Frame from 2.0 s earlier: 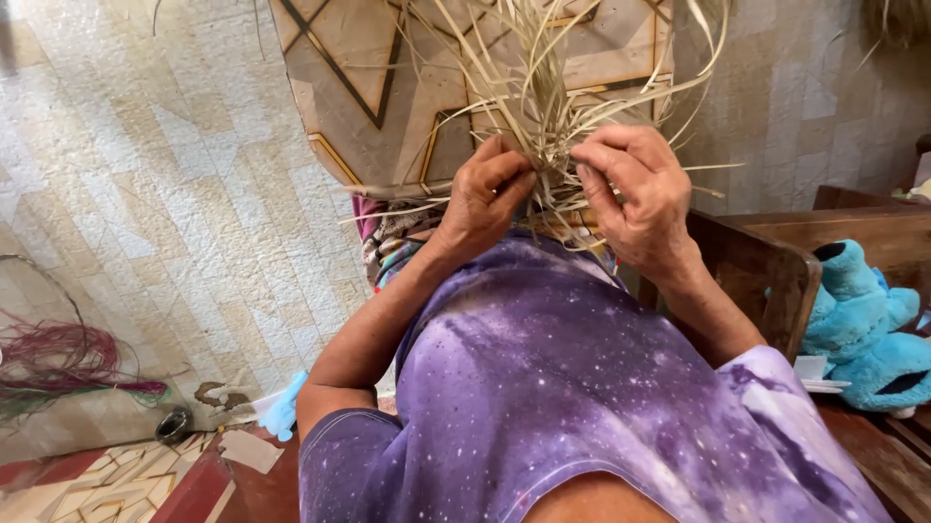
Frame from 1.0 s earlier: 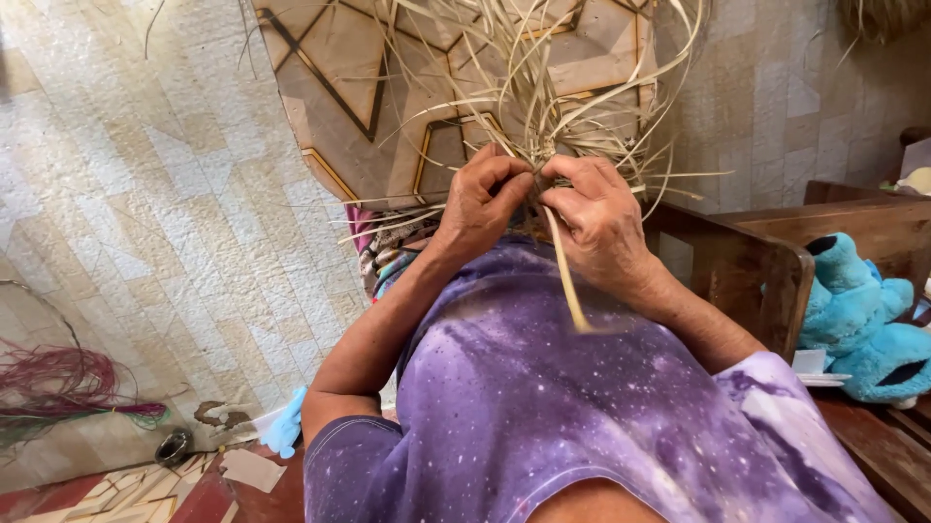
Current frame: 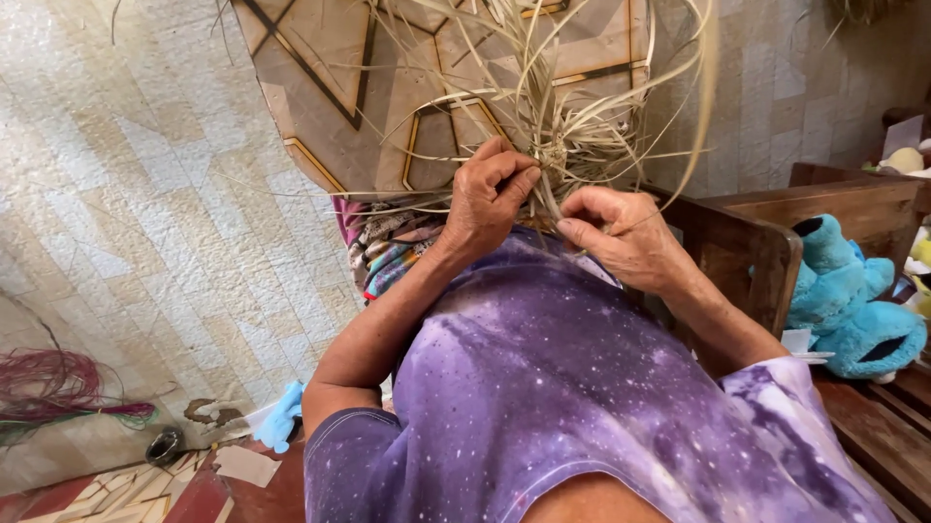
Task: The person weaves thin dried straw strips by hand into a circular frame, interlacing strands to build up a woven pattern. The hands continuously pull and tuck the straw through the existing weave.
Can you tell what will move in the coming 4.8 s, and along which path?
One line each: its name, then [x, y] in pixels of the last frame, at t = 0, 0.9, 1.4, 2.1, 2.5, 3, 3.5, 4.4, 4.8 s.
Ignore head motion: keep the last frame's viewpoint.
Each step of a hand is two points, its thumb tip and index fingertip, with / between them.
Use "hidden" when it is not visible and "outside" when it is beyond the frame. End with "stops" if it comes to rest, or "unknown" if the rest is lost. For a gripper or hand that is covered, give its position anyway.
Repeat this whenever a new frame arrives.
woven straw piece with loose strands: [550, 157] [543, 162] [540, 166] [544, 168] [543, 170] [542, 172] [539, 169] [527, 167] [525, 171]
left hand: [535, 165]/[537, 172] [529, 177]/[524, 183] [541, 184]/[538, 189] [535, 177]/[527, 192] [536, 180]/[529, 192] [530, 178]/[530, 183] [534, 177]/[527, 191] [524, 177]/[513, 193] [515, 169]/[500, 193]
right hand: [559, 225]/[553, 223] [577, 177]/[562, 133] [537, 180]/[534, 161] [571, 182]/[572, 160] [557, 193]/[561, 187] [553, 205]/[554, 202] [550, 174]/[536, 164] [523, 164]/[527, 157] [536, 194]/[539, 192]

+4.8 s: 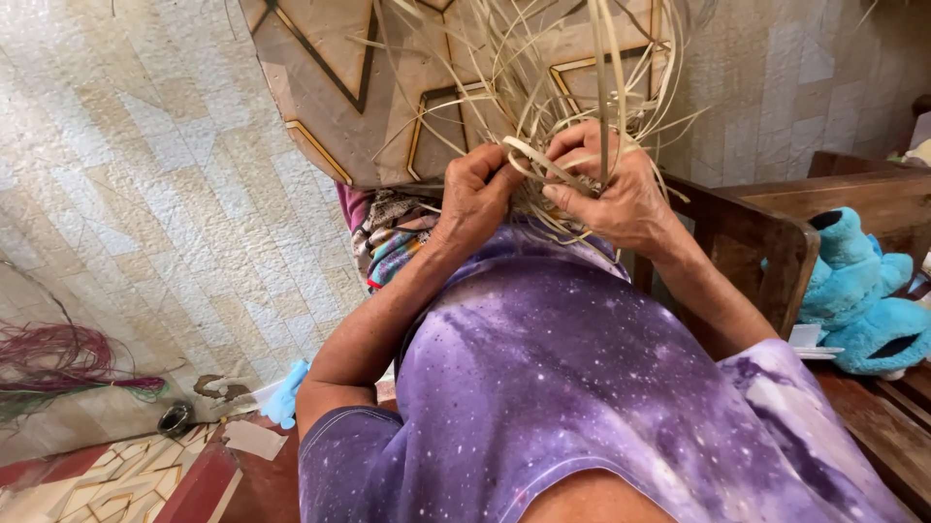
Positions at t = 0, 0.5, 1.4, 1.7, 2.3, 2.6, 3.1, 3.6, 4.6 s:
woven straw piece with loose strands: [534, 160] [551, 147] [544, 149] [537, 158] [532, 152] [538, 150] [536, 134] [555, 134] [570, 133]
left hand: [524, 157]/[508, 182] [548, 152]/[521, 178] [534, 146]/[528, 157] [461, 76]/[465, 80] [478, 189]/[474, 184] [511, 154]/[501, 154] [534, 144]/[516, 136] [555, 136]/[549, 148] [567, 131]/[553, 142]

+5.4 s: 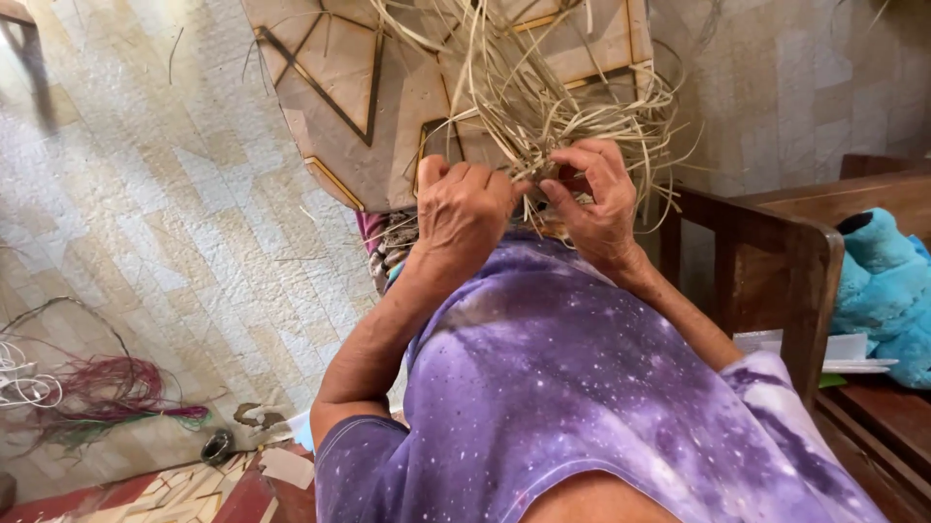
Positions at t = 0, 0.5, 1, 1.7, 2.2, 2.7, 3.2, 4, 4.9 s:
woven straw piece with loose strands: [538, 166] [536, 166] [527, 154] [528, 157] [535, 159] [545, 165] [559, 172] [549, 175] [547, 174]
left hand: [526, 179]/[501, 188] [533, 182]/[526, 175] [517, 163]/[515, 163] [528, 172]/[534, 163] [527, 175]/[534, 171] [531, 177]/[533, 176] [546, 178]/[545, 175] [538, 179]/[535, 184] [531, 172]/[532, 178]
right hand: [546, 174]/[555, 149] [543, 176]/[553, 153] [535, 159]/[539, 131] [523, 152]/[522, 149] [528, 203]/[534, 201] [604, 206]/[582, 197] [565, 214]/[561, 207] [562, 182]/[553, 152] [547, 205]/[555, 197]

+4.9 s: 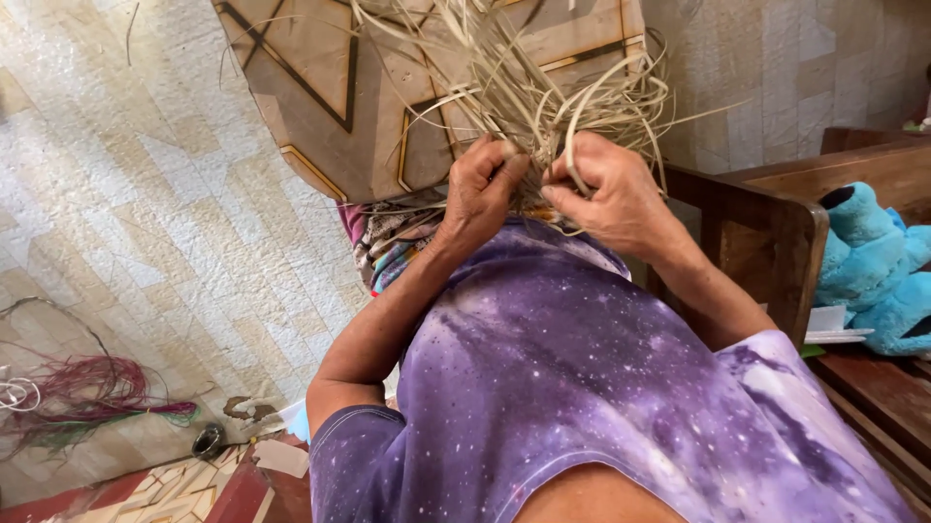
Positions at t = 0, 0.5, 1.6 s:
right hand: [541, 191]/[548, 183] [575, 186]/[577, 172] [558, 161]/[552, 145]

